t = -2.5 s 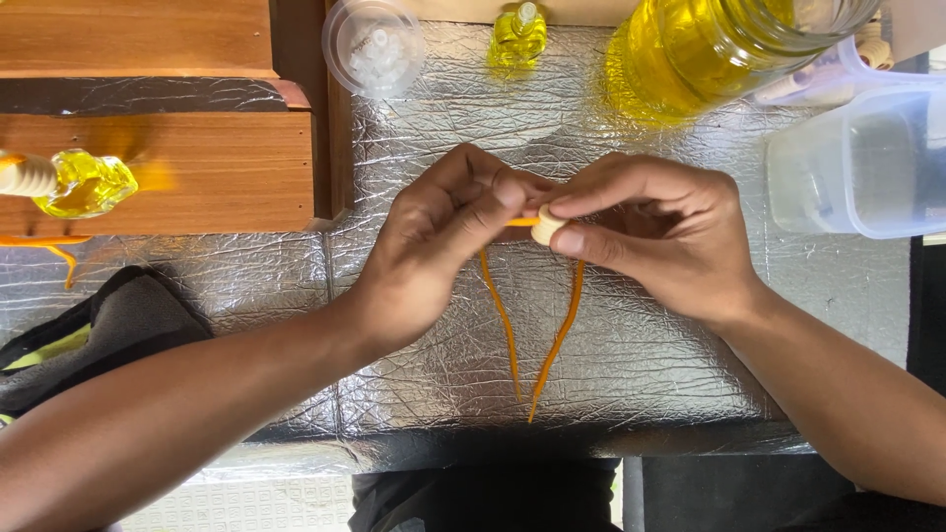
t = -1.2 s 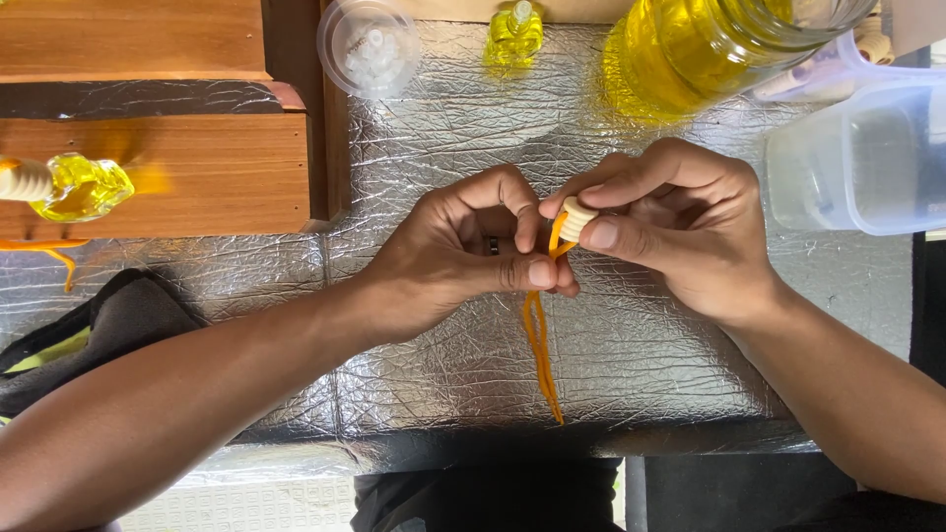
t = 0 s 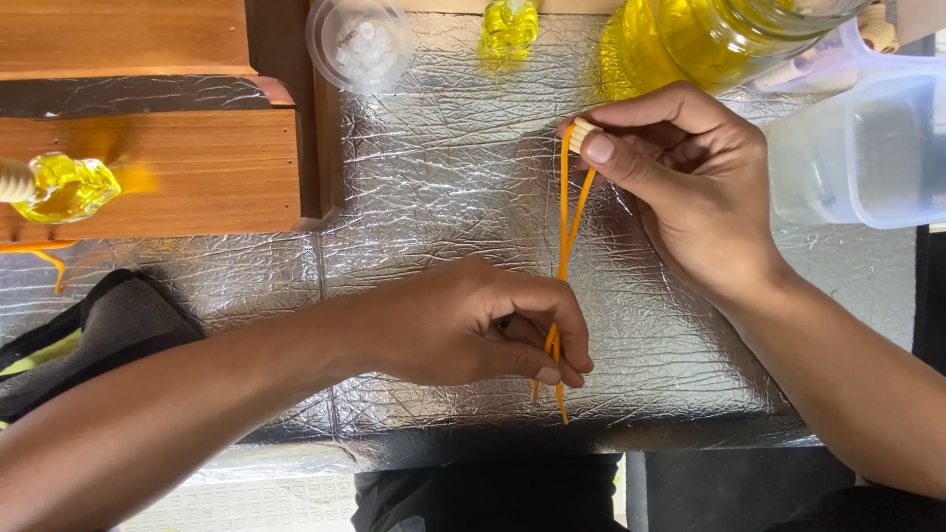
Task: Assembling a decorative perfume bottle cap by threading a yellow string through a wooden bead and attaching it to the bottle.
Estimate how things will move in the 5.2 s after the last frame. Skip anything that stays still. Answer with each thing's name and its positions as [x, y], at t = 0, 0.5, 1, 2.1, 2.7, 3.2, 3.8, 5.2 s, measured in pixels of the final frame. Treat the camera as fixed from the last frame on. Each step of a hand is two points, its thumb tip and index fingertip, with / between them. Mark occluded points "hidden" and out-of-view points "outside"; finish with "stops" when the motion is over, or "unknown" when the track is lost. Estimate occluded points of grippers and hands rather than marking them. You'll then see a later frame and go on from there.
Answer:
orange-yellow string: [565, 259] [560, 274] [558, 279] [582, 270] [588, 267] [608, 281] [580, 275] [565, 259]
ribbed wooden bottle cap: [582, 136] [580, 138] [579, 139] [542, 204] [539, 200] [544, 217] [546, 211] [576, 111]
left hand: [556, 385]/[575, 364] [553, 402]/[559, 386] [550, 407]/[548, 390] [524, 211]/[521, 200] [520, 210]/[521, 204] [515, 201]/[531, 196] [523, 201]/[512, 193] [569, 339]/[599, 324]
right hand: [587, 151]/[598, 118] [582, 153]/[596, 121] [584, 154]/[595, 121] [553, 216]/[554, 181] [552, 214]/[551, 182] [558, 229]/[556, 197] [563, 218]/[552, 188] [579, 113]/[579, 86]

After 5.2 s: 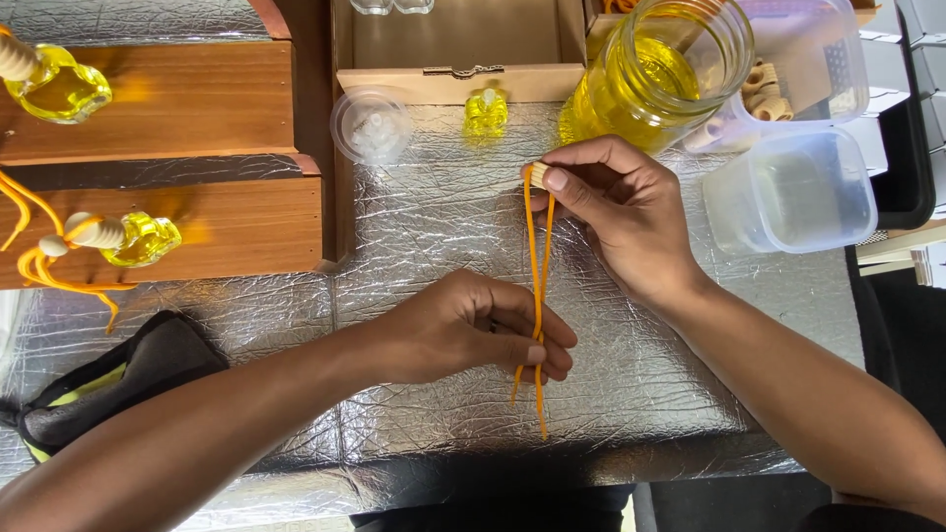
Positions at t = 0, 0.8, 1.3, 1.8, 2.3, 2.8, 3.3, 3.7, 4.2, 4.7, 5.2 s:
orange-yellow string: [538, 288] [540, 274] [506, 238] [502, 218] [456, 200] [450, 261] [498, 270] [500, 242] [513, 233] [505, 219] [513, 255]
ribbed wooden bottle cap: [538, 174] [549, 156] [532, 173] [489, 206] [476, 197] [477, 227] [496, 196] [518, 148] stops
left hand: [545, 354]/[570, 342] [541, 345]/[571, 336] [503, 267]/[495, 223] [486, 228]/[494, 212] [465, 210]/[476, 201] [460, 196]/[470, 207] [478, 221]/[516, 206] [500, 239]/[502, 234] [526, 293]/[537, 289] [509, 282]/[491, 287] [526, 328]/[564, 336]
right hand: [540, 176]/[539, 156] [546, 172]/[538, 147] [542, 197]/[532, 179] [520, 236]/[510, 221] [488, 213]/[471, 181] [495, 228]/[473, 207] [514, 195]/[492, 189] [532, 148]/[511, 128] [525, 147]/[516, 132] stops

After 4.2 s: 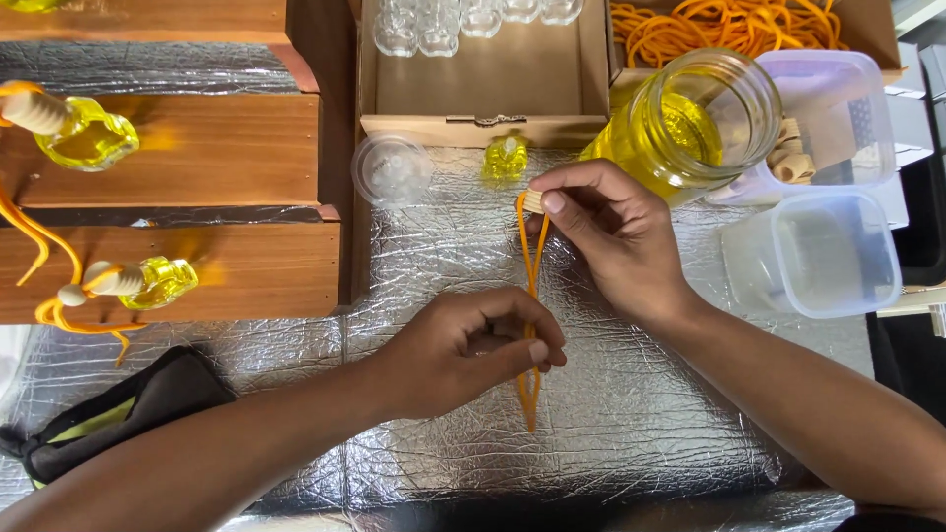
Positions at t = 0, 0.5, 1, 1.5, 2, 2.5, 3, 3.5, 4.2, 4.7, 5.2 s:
orange-yellow string: [532, 288] [524, 274] [531, 310] [525, 312] [532, 314] [533, 313] [542, 289] [536, 311] [494, 282] [455, 278] [495, 320]
ribbed wooden bottle cap: [534, 201] [533, 201] [533, 201] [533, 198] [535, 197] [534, 196] [540, 202] [519, 241] [461, 310] hidden hidden
left hand: [543, 351]/[554, 346] [526, 339]/[509, 344] [542, 390]/[580, 396] [542, 402]/[552, 415] [538, 423]/[557, 419] [536, 431]/[565, 409] [545, 401]/[523, 263] [511, 299]/[522, 286] [474, 249]/[480, 246] [433, 229]/[448, 248] [514, 333]/[488, 408]
right hand: [547, 203]/[538, 186] [547, 202]/[538, 186] [544, 201]/[539, 185] [545, 199]/[539, 183] [546, 197]/[540, 183] [545, 198]/[539, 182] [554, 209]/[552, 184] [533, 242]/[529, 228] [498, 398]/[481, 376] [505, 354]/[502, 346] [520, 323]/[508, 313]

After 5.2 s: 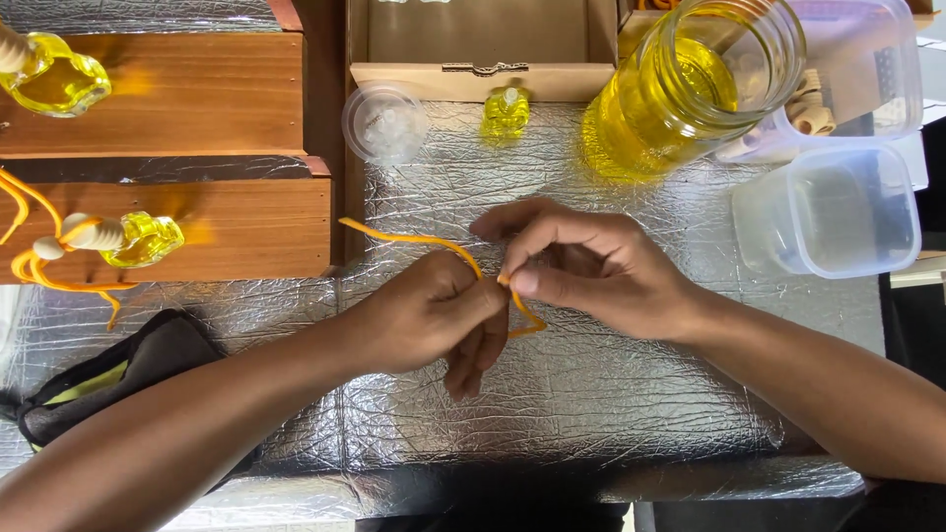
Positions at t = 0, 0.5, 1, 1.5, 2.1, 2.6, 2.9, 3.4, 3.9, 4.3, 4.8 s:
orange-yellow string: [495, 281] [512, 289] [507, 291] [513, 287] [512, 305] [512, 311] [510, 319] [519, 319] [527, 315] stops
left hand: [515, 294]/[487, 371] [527, 331]/[495, 392] [474, 224]/[490, 209] [494, 236]/[498, 227] [497, 241]/[500, 231] [503, 249]/[506, 244] [507, 249]/[517, 243] [513, 248]/[529, 238] [517, 257]/[534, 226] stops
right hand: [521, 284]/[509, 272] [527, 293]/[514, 288] [521, 273]/[505, 262] [526, 234]/[518, 225] [517, 248]/[517, 241] [512, 257]/[526, 241] [515, 245]/[510, 235] [526, 241]/[511, 234] [889, 92]/[896, 79] [818, 125]/[801, 125] [796, 124]/[750, 123]

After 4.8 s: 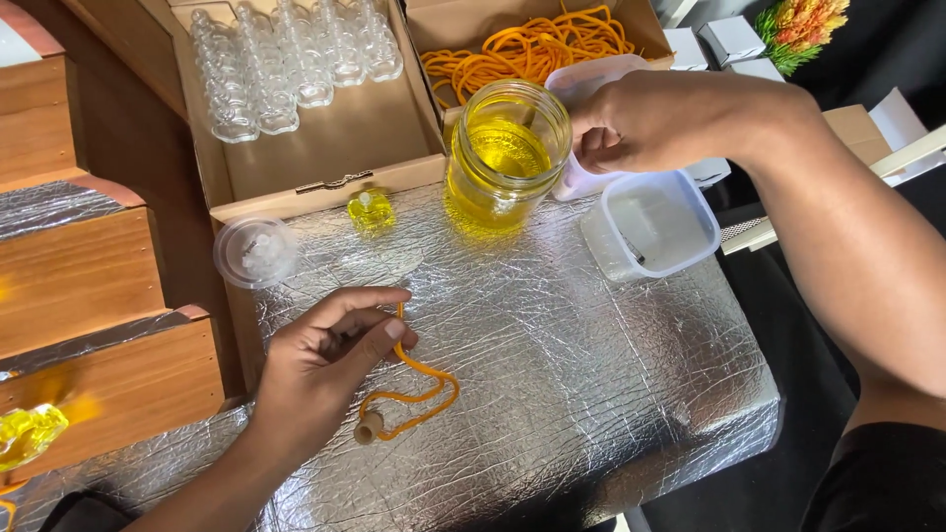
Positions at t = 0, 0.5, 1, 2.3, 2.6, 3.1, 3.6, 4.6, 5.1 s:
right hand: [589, 164]/[561, 169] [586, 165]/[603, 160] [583, 117]/[577, 113] [601, 156]/[621, 152] [593, 143]/[628, 149] [599, 169]/[618, 161] [603, 146]/[601, 143] [590, 160]/[601, 148] [596, 169]/[612, 167]

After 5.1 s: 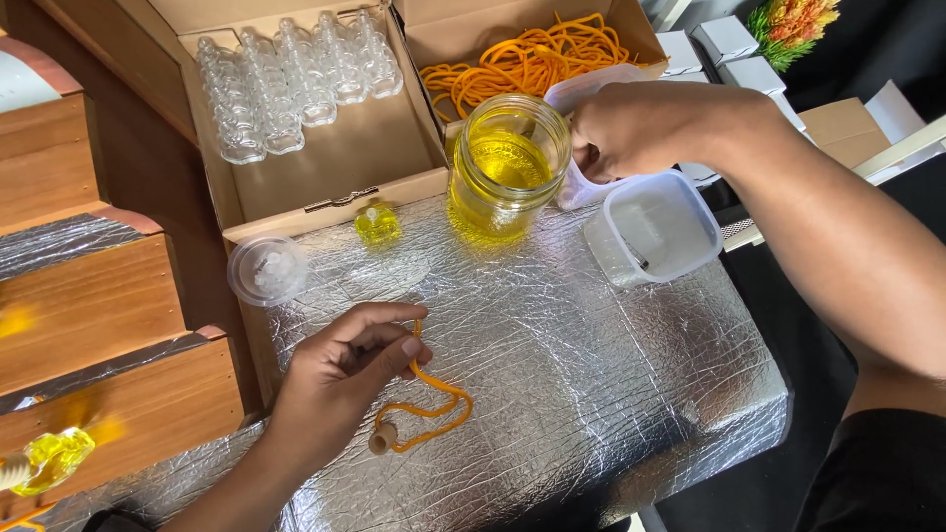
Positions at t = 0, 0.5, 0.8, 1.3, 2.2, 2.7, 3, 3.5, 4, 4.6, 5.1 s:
orange-yellow string: [436, 399] [436, 398] [436, 398] [437, 399] [435, 402] [422, 397] [414, 393] [409, 390] stops
small wooden bead: hidden hidden hidden hidden hidden [441, 358] [412, 303] [399, 310] [403, 309] [403, 314] [397, 320]
left hand: [414, 350]/[426, 316] [413, 349]/[425, 317] [412, 349]/[424, 316] [413, 350]/[425, 319] [413, 350]/[425, 318] [396, 340]/[392, 295] [390, 331]/[392, 322] stops
right hand: [597, 175]/[613, 172] [608, 147]/[616, 147] [598, 152]/[593, 178] [591, 171]/[610, 180] [623, 143]/[630, 143] [463, 370]/[455, 361] [424, 310]/[410, 285] [416, 311]/[391, 292] [418, 310]/[394, 294] [413, 324]/[400, 301] [410, 327]/[395, 307]

